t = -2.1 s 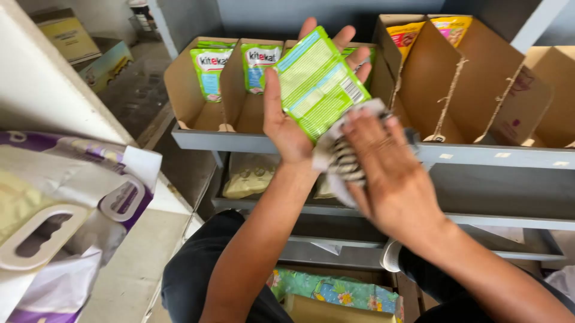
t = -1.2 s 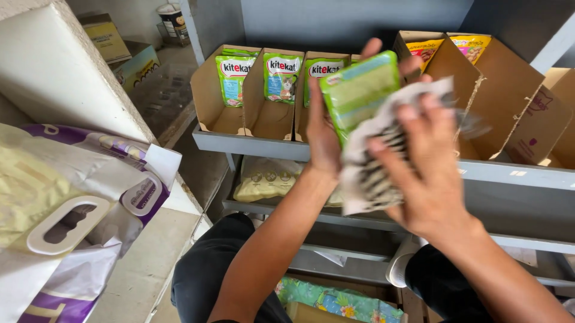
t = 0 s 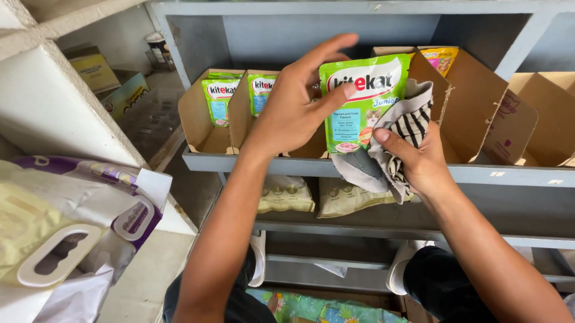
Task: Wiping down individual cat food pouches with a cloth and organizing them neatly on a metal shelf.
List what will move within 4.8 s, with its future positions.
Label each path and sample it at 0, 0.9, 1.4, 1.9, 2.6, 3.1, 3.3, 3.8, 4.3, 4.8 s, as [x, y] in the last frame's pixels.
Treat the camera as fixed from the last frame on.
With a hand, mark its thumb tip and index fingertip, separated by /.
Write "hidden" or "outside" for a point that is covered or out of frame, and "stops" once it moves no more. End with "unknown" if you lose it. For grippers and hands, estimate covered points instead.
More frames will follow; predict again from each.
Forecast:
green Kitekat Junior pouch: [364, 103] [222, 69] [317, 98] [348, 88] [341, 111] [339, 118] [338, 114] [338, 112] [337, 110] [336, 105]
black and white striped cloth: [395, 144] [428, 244] [415, 283] [408, 293] [407, 239] [360, 189] [356, 188] [354, 188] [354, 190] [353, 181]
left hand: [352, 94]/[356, 40] [208, 56]/[209, 57] [312, 83]/[305, 86] [334, 73]/[340, 71] [333, 99]/[338, 95] [347, 153]/[346, 156] [347, 146]/[343, 148] [351, 143]/[348, 138] [350, 138]/[349, 137] [346, 147]/[344, 142]
right hand: [380, 136]/[378, 119] [413, 242]/[414, 238] [391, 280]/[393, 264] [404, 311]/[399, 285] [403, 250]/[397, 218] [366, 205]/[360, 168] [365, 203]/[360, 165] [364, 204]/[359, 167] [361, 207]/[358, 167] [361, 198]/[361, 155]

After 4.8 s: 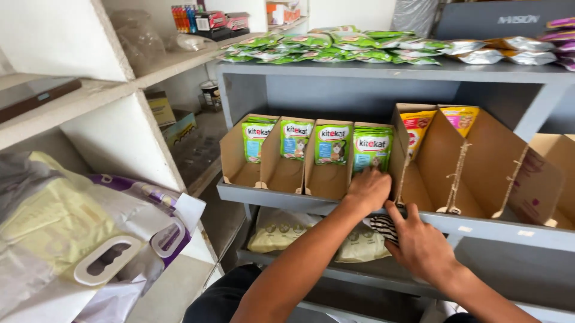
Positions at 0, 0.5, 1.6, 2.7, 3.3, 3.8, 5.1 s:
green Kitekat Junior pouch: hidden hidden hidden [309, 60] [383, 146] [350, 162] [385, 179]
black and white striped cloth: [385, 225] [379, 227] [379, 227] [417, 221] [411, 190] [414, 194] [376, 202]
left hand: [378, 192]/[376, 187] [372, 191]/[371, 188] [300, 53]/outside [293, 82]/[292, 74] [344, 141]/[343, 134] [312, 136]/[360, 122] [381, 155]/[417, 149]
right hand: [392, 243]/[394, 200] [387, 242]/[389, 201] [380, 237]/[389, 200] [405, 213]/[401, 183] [396, 175]/[400, 179] [415, 173]/[410, 177] [357, 232]/[352, 177]

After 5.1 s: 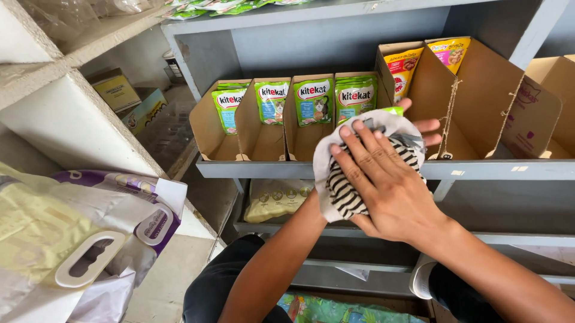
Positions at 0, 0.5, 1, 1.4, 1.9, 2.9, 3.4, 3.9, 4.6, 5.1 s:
green Kitekat Junior pouch: [373, 139] [368, 137] [366, 138] [367, 139] [368, 140] [360, 138] [371, 145] [375, 144] [355, 138] [357, 143]
black and white striped cloth: [364, 169] [378, 155] [361, 168] [367, 164] [366, 168] [368, 171] [374, 163] [368, 171] [358, 184] [379, 160]
left hand: [366, 112]/[406, 99] [341, 115]/[407, 91] [338, 113]/[399, 95] [374, 114]/[415, 100] [340, 113]/[403, 93] [307, 114]/[396, 86] [335, 117]/[414, 106] [335, 116]/[415, 105] [312, 121]/[390, 81] [311, 121]/[366, 102]
right hand: [346, 204]/[334, 145] [353, 192]/[366, 126] [345, 203]/[337, 142] [351, 200]/[348, 133] [346, 208]/[348, 139] [346, 206]/[359, 136] [358, 202]/[361, 133] [352, 211]/[345, 146] [340, 216]/[328, 164] [358, 198]/[364, 129]

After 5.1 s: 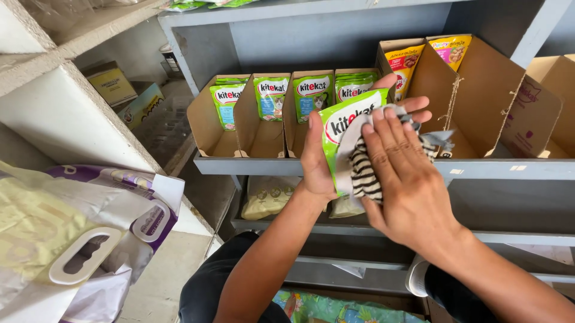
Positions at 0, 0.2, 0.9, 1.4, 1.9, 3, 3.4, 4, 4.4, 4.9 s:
green Kitekat Junior pouch: [359, 139] [358, 135] [351, 130] [360, 135] [355, 132] [360, 136] [361, 138] [332, 125] [342, 127] [331, 122]
black and white striped cloth: [382, 157] [364, 178] [356, 185] [370, 169] [355, 188] [369, 171] [371, 167] [357, 170] [359, 170] [346, 193]
left hand: [313, 117]/[369, 98] [312, 111]/[390, 80] [307, 99]/[375, 75] [310, 102]/[391, 81] [320, 109]/[390, 76] [337, 109]/[394, 81] [347, 119]/[400, 84] [293, 105]/[356, 65] [313, 105]/[369, 73] [292, 100]/[355, 60]
right hand: [360, 195]/[367, 125] [345, 218]/[343, 154] [342, 219]/[333, 161] [352, 207]/[351, 135] [339, 228]/[329, 162] [355, 207]/[349, 142] [358, 209]/[351, 141] [351, 202]/[345, 143] [352, 211]/[342, 144] [337, 232]/[316, 175]

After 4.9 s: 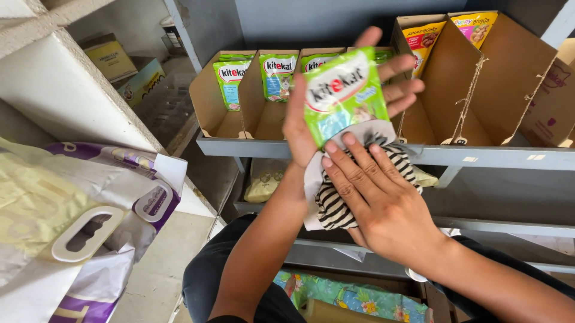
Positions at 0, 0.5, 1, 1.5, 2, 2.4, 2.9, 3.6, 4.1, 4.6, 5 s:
green Kitekat Junior pouch: [345, 100] [319, 101] [323, 99] [319, 98] [338, 103] [349, 106] [375, 133] [377, 131] [384, 128] [377, 134] [329, 103]
black and white striped cloth: [358, 178] [368, 157] [352, 179] [345, 183] [351, 183] [358, 172] [398, 131] [400, 133] [375, 159] [396, 130] [352, 164]
left hand: [304, 74]/[375, 30] [259, 79]/[320, 27] [264, 79]/[320, 32] [258, 78]/[315, 27] [285, 91]/[347, 30] [303, 88]/[374, 39] [343, 97]/[396, 96] [348, 93]/[412, 79] [357, 87]/[428, 73] [352, 97]/[394, 95] [297, 89]/[335, 47]
right hand: [346, 217]/[326, 157] [360, 188]/[356, 129] [348, 211]/[329, 157] [347, 206]/[333, 157] [336, 204]/[320, 168] [355, 202]/[331, 154] [371, 170]/[385, 100] [371, 175]/[385, 102] [355, 205]/[345, 137] [377, 166]/[375, 100] [355, 193]/[335, 136]

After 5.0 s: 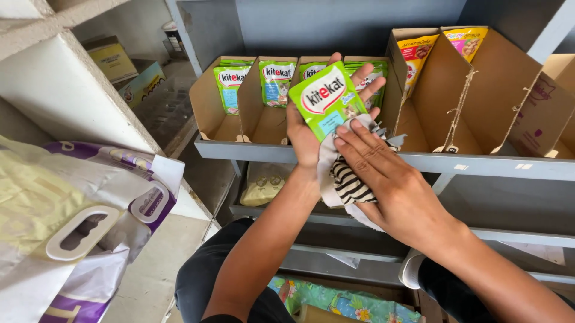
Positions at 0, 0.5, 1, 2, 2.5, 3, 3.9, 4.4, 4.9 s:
green Kitekat Junior pouch: [331, 108] [341, 94] [363, 100] [372, 122] [375, 119] [379, 122] [386, 128] [383, 136] [374, 119]
black and white striped cloth: [352, 169] [387, 167] [400, 163] [387, 132] [382, 145] [385, 145] [379, 156] [405, 136] [373, 167]
left hand: [300, 93]/[339, 54] [330, 83]/[312, 63] [323, 77]/[361, 34] [326, 89]/[398, 61] [339, 94]/[403, 71] [381, 110]/[424, 86] [355, 97]/[417, 83] [354, 102]/[397, 96] [335, 90]/[404, 73]
right hand: [354, 197]/[337, 141] [383, 154]/[374, 124] [413, 118]/[394, 129] [368, 174]/[370, 108] [363, 186]/[367, 118] [367, 187]/[364, 117] [365, 197]/[354, 131] [378, 173]/[395, 106] [361, 203]/[364, 134]

